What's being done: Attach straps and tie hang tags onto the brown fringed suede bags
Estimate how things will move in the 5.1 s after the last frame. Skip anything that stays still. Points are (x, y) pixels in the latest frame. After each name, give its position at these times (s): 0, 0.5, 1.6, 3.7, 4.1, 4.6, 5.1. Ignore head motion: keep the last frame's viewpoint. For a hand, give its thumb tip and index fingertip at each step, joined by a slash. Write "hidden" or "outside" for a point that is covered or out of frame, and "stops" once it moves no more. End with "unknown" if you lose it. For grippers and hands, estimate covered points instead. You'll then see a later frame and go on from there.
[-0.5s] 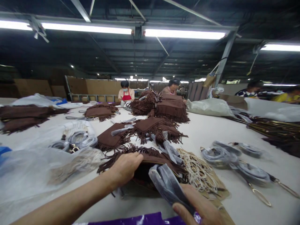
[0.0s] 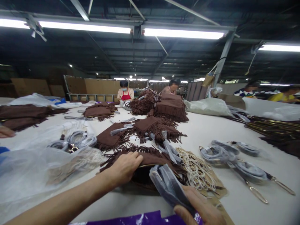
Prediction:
brown fringed suede bag: (143, 166) (149, 166) (143, 169) (126, 162) (127, 161) (123, 163) (121, 163)
left hand: (131, 171)/(139, 166) (138, 155)/(146, 154) (117, 193)/(127, 167) (161, 175)/(160, 183) (154, 157)/(159, 154) (159, 168)/(164, 173) (156, 160)/(158, 166)

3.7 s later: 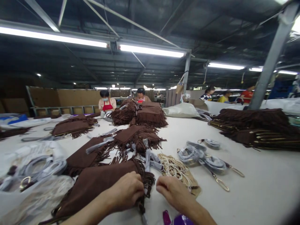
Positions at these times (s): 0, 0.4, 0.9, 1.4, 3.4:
left hand: (140, 191)/(139, 202) (135, 171)/(140, 166) (140, 182)/(146, 187) (137, 174)/(140, 180) unknown
right hand: (160, 188)/(158, 194) (156, 186)/(146, 183) (158, 166)/(151, 170) (147, 176)/(146, 178) (165, 154)/(165, 154)

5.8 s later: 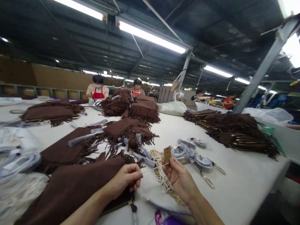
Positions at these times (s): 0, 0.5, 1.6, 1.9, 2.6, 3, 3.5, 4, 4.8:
brown fringed suede bag: (80, 187) (80, 187) (81, 190) (85, 186) (87, 185) (84, 186) stops
kraft hang tag with string: (167, 155) (170, 195) (150, 198) hidden hidden hidden hidden hidden hidden
left hand: (145, 173)/(140, 178) (160, 191)/(157, 199) (132, 196)/(134, 192) (132, 201)/(133, 195) (129, 201)/(132, 197) (129, 201)/(132, 197) (129, 205)/(129, 199) (130, 189)/(131, 190) (135, 189)/(134, 192)
right hand: (168, 161)/(169, 160) (182, 180)/(178, 165) (144, 185)/(143, 190) (137, 189)/(138, 194) (140, 194)/(139, 200) (139, 197)/(138, 203) (138, 197)/(136, 203) (139, 200)/(136, 192) (135, 178)/(136, 186)

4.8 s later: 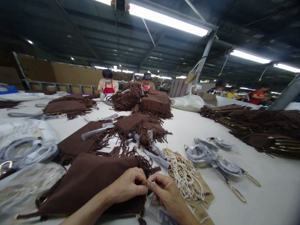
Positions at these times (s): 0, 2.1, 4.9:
right hand: (147, 181)/(147, 187) (160, 183)/(160, 184) unknown

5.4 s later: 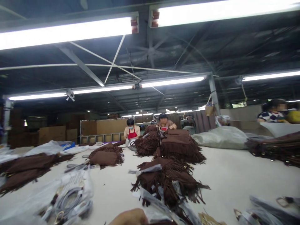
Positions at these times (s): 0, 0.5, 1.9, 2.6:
brown fringed suede bag: hidden (140, 207) outside outside

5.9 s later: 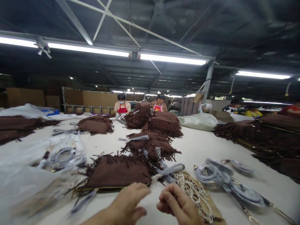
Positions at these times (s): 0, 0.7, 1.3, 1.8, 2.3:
left hand: (141, 217)/(149, 200) (120, 166)/(119, 172) (137, 178)/(143, 179) (138, 177)/(144, 181) (137, 175)/(140, 178)

